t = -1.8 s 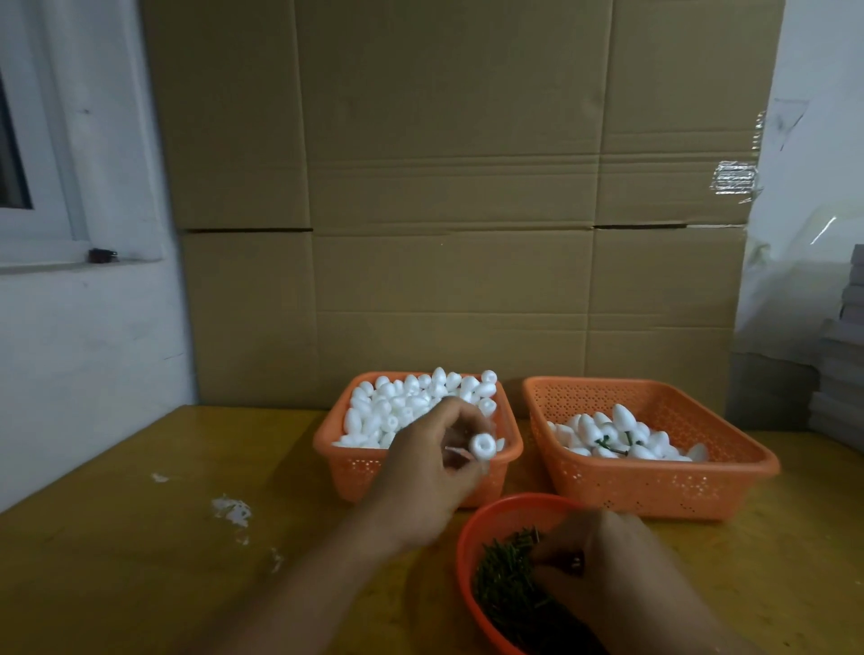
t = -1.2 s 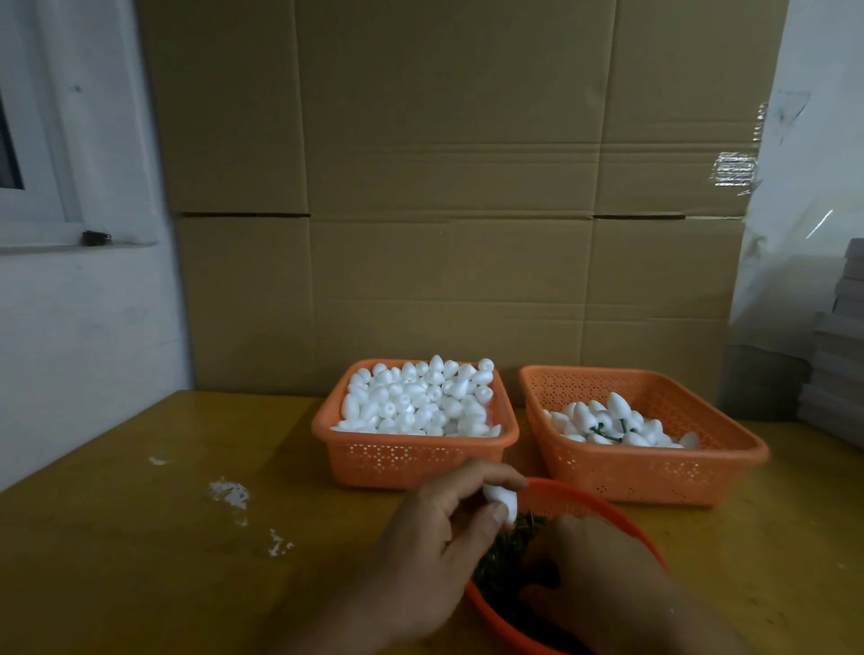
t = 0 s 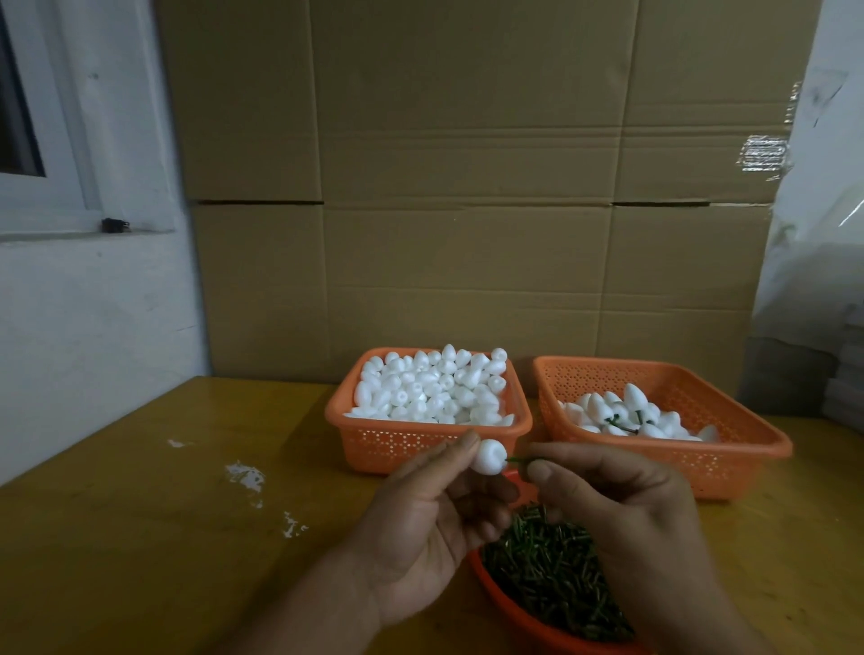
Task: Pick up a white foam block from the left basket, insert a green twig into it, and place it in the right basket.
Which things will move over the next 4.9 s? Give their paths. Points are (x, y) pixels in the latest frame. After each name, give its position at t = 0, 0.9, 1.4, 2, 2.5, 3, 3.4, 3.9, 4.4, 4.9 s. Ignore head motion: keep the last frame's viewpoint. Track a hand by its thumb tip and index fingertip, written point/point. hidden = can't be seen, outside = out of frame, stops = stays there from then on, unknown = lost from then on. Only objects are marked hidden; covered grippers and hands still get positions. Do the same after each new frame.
white foam bud: (490, 458) (496, 468) (502, 472) (502, 463) (497, 461) (494, 460) (576, 394) (597, 401) (619, 407) (642, 415)
green twig: (514, 461) (513, 468) (516, 475) hidden hidden hidden (581, 415) hidden hidden hidden
left hand: (483, 438)/(512, 459) (492, 446)/(508, 467) (509, 458)/(503, 469) (519, 479)/(512, 463) (518, 465)/(515, 484) (521, 469)/(518, 485) (514, 471)/(529, 493) (511, 474)/(527, 495) (528, 488)/(508, 522) (485, 464)/(499, 492)
right hand: (541, 485)/(529, 459) (524, 484)/(515, 465) (517, 490)/(509, 480) (509, 498)/(505, 485) (501, 501)/(493, 500) (501, 503)/(498, 509) (581, 416)/(576, 424) (627, 393)/(646, 410) (653, 391)/(638, 415) (568, 449)/(556, 425)

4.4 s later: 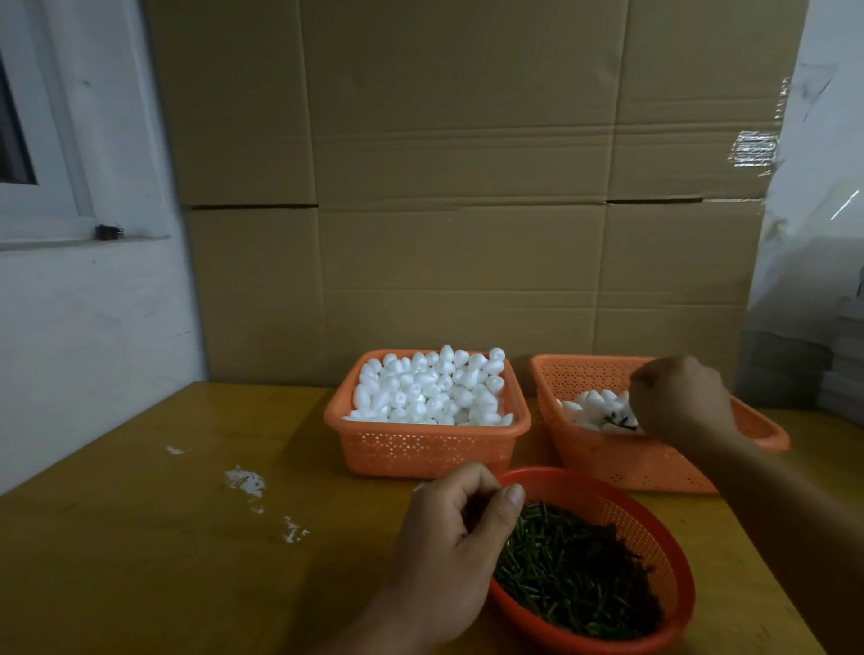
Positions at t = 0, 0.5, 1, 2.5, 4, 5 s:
white foam bud: (616, 406) (639, 413) stops
white foam bud: hidden hidden hidden (426, 372) (511, 473) (484, 464)
left hand: (528, 488)/(509, 522) (484, 464)/(499, 492) (400, 372)/(401, 375) (424, 375)/(435, 366) (518, 487)/(531, 466) (478, 443)/(500, 468)
right hand: (650, 388)/(636, 411) (567, 447)/(555, 423) (542, 492)/(531, 463) (532, 508)/(520, 479) (527, 545)/(552, 566) (518, 491)/(528, 509)

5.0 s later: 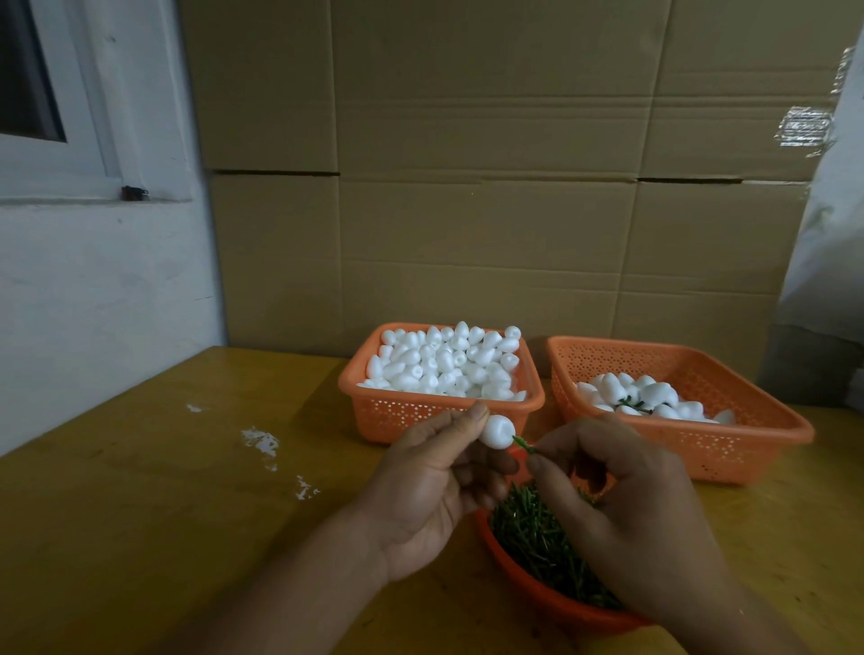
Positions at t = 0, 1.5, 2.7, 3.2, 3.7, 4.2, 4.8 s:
white foam bud: (497, 432) (512, 428) (507, 423) (554, 389) (635, 365) (635, 381) (638, 385)
green twig: (524, 444) (521, 456) hidden (564, 412) hidden hidden hidden
left hand: (492, 411)/(512, 437) (516, 441)/(531, 434) (521, 432)/(527, 439) (539, 459)/(539, 428) (554, 495)/(523, 503) (529, 460)/(532, 490) (455, 383)/(464, 383)
right hand: (529, 460)/(539, 477) (520, 467)/(519, 471) (520, 459)/(509, 462) (561, 417)/(552, 426) (635, 365)/(645, 401) (660, 384)/(668, 413) (588, 451)/(573, 424)

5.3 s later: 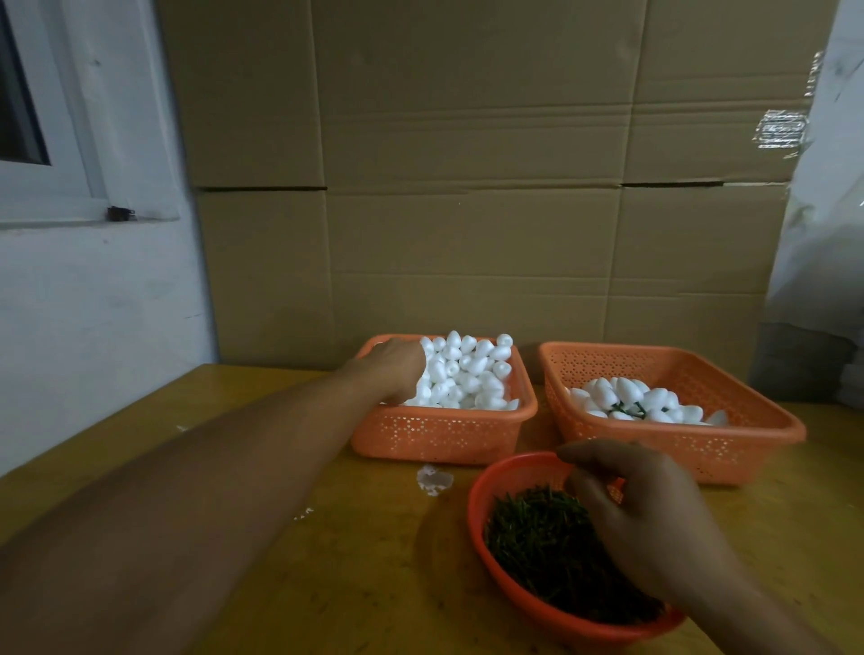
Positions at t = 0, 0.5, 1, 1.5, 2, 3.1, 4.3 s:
white foam bud: hidden hidden hidden (458, 367) (502, 474) (481, 475) (463, 466)
left hand: (408, 382)/(409, 371) (405, 382)/(402, 368) (402, 369)/(418, 367) (460, 370)/(463, 362) (498, 497)/(513, 463) (499, 513)/(498, 469) (461, 428)/(477, 465)
right hand: (574, 471)/(551, 444) (568, 475)/(546, 451) (562, 478)/(542, 453) (555, 505)/(524, 477) (537, 513)/(535, 504) (547, 517)/(533, 520) (503, 504)/(502, 491)

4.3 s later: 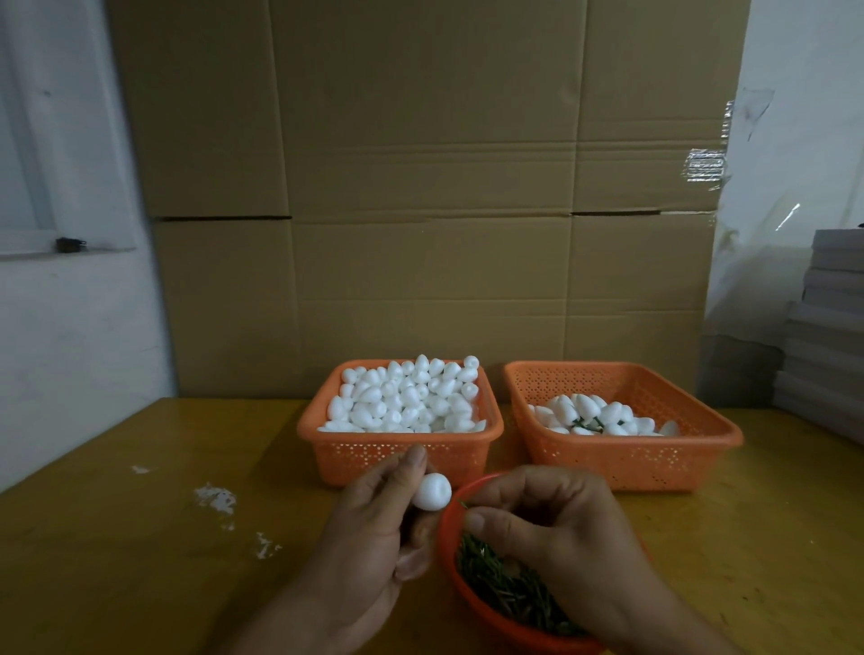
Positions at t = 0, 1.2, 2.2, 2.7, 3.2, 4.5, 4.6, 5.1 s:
white foam bud: (431, 492) (442, 503) (446, 483) (483, 437) (585, 395) (581, 410) stops
green twig: (464, 506) hidden hidden (489, 461) hidden hidden hidden hidden
left hand: (428, 454)/(445, 489) (436, 459)/(458, 502) (460, 486)/(465, 513) (461, 483)/(482, 461) (473, 516)/(483, 496) (401, 378)/(381, 400) (383, 365)/(382, 374) (361, 409)/(368, 412)
right hand: (470, 526)/(468, 513) (452, 528)/(454, 528) (454, 518)/(452, 539) (489, 469)/(483, 476) (597, 403)/(610, 433) (516, 493)/(492, 462) (511, 492)/(491, 462) (505, 495)/(494, 463)

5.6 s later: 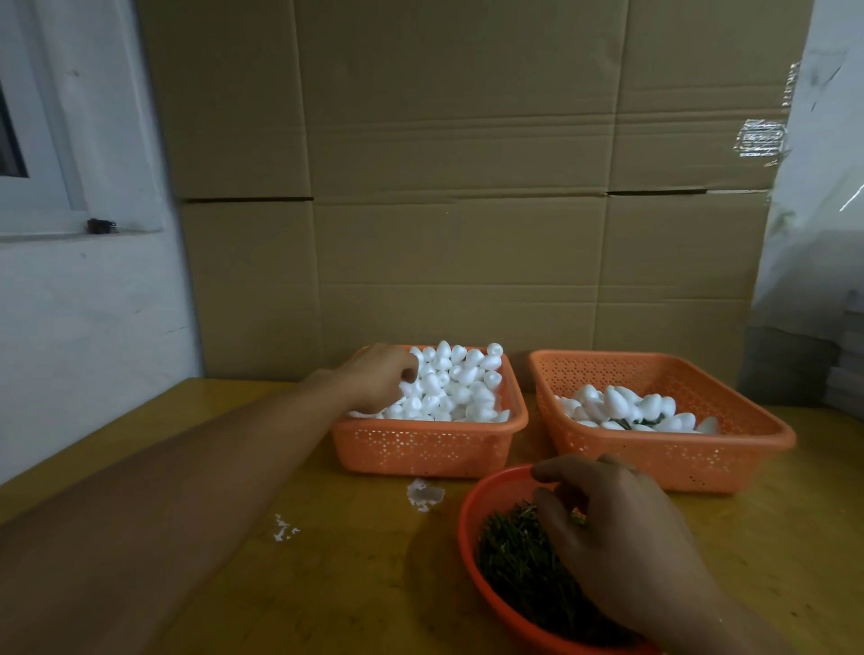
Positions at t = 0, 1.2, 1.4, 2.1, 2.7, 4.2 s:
white foam bud: hidden (500, 477) (497, 469) (467, 457) (467, 469) (480, 459)
green twig: hidden hidden hidden (522, 483) (487, 480) (493, 480)
left hand: (397, 383)/(405, 385) (504, 500)/(516, 454) (495, 474)/(511, 476) (462, 444)/(486, 455) (461, 434)/(476, 477) (478, 458)/(495, 468)
right hand: (525, 492)/(517, 465) (520, 577)/(532, 563) (536, 564)/(536, 560) (520, 505)/(524, 483) (505, 495)/(496, 500) (494, 492)/(492, 505)

